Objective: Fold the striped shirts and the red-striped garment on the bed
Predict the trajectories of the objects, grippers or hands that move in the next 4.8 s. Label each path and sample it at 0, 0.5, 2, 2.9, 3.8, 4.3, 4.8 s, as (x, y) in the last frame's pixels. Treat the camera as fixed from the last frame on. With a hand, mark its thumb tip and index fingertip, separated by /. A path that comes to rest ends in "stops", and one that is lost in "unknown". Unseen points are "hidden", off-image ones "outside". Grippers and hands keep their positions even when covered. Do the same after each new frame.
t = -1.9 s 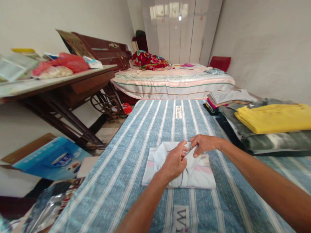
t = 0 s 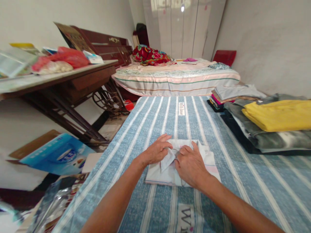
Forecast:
left hand: (164, 151)/(172, 150) (166, 148)/(170, 151) (179, 140)/(167, 144) unknown
right hand: (176, 160)/(177, 161) (175, 158)/(176, 158) (176, 160)/(171, 162) (175, 161)/(171, 165) stops

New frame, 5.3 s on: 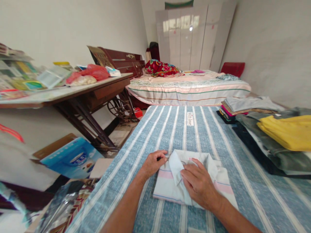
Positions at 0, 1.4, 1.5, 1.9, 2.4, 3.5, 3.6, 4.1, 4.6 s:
right hand: (187, 175)/(181, 178) (206, 212)/(198, 208) (212, 216)/(204, 211) (226, 222)/(218, 215) (225, 219)/(217, 212) (181, 156)/(172, 156) (179, 155)/(172, 158) (182, 152)/(176, 155) (180, 152)/(175, 153)

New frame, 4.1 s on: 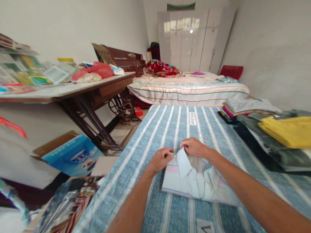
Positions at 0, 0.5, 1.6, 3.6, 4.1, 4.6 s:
pale collared shirt with pink stripe: (199, 179) (197, 177) (196, 174) (197, 172) (201, 172) (200, 172)
left hand: (172, 157)/(171, 161) (175, 157)/(175, 158) (185, 151)/(184, 151) (205, 168)/(208, 162) (193, 187)/(197, 183) (197, 193)/(202, 185)
right hand: (187, 149)/(181, 152) (185, 148)/(180, 150) (220, 156)/(207, 154) unknown

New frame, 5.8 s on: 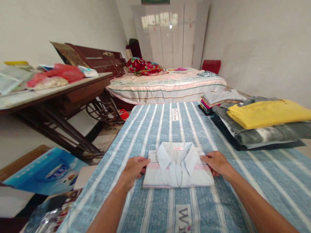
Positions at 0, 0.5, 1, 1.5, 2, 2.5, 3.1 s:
pale collared shirt with pink stripe: (178, 167) (178, 167) (178, 167) (175, 168) (174, 161) (223, 113) (267, 106)
left hand: (152, 160)/(150, 163) (155, 160)/(150, 163) (153, 160)/(149, 156) (150, 157)/(146, 153) unknown
right hand: (201, 157)/(204, 164) (200, 156)/(204, 160) (198, 156)/(203, 161) (198, 153)/(200, 157) (199, 155)/(195, 152) (266, 97)/(257, 95) (294, 96)/(298, 97)

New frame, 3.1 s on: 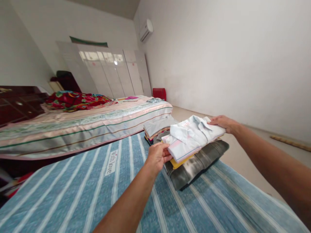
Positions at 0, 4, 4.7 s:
right hand: (205, 124)/(208, 124) outside outside

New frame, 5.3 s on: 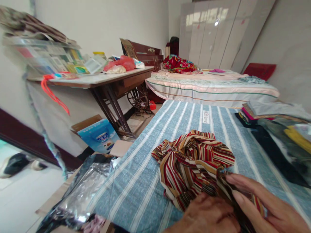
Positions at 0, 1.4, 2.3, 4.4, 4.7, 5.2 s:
red and brown striped garment: (199, 168) (200, 170) (207, 134) (191, 164) (199, 170) (204, 167)
left hand: (237, 229)/(235, 224) (178, 165)/(175, 169) (155, 110)/(152, 113) (125, 156)/(120, 152) (151, 159)/(149, 153) (173, 177)/(167, 157)

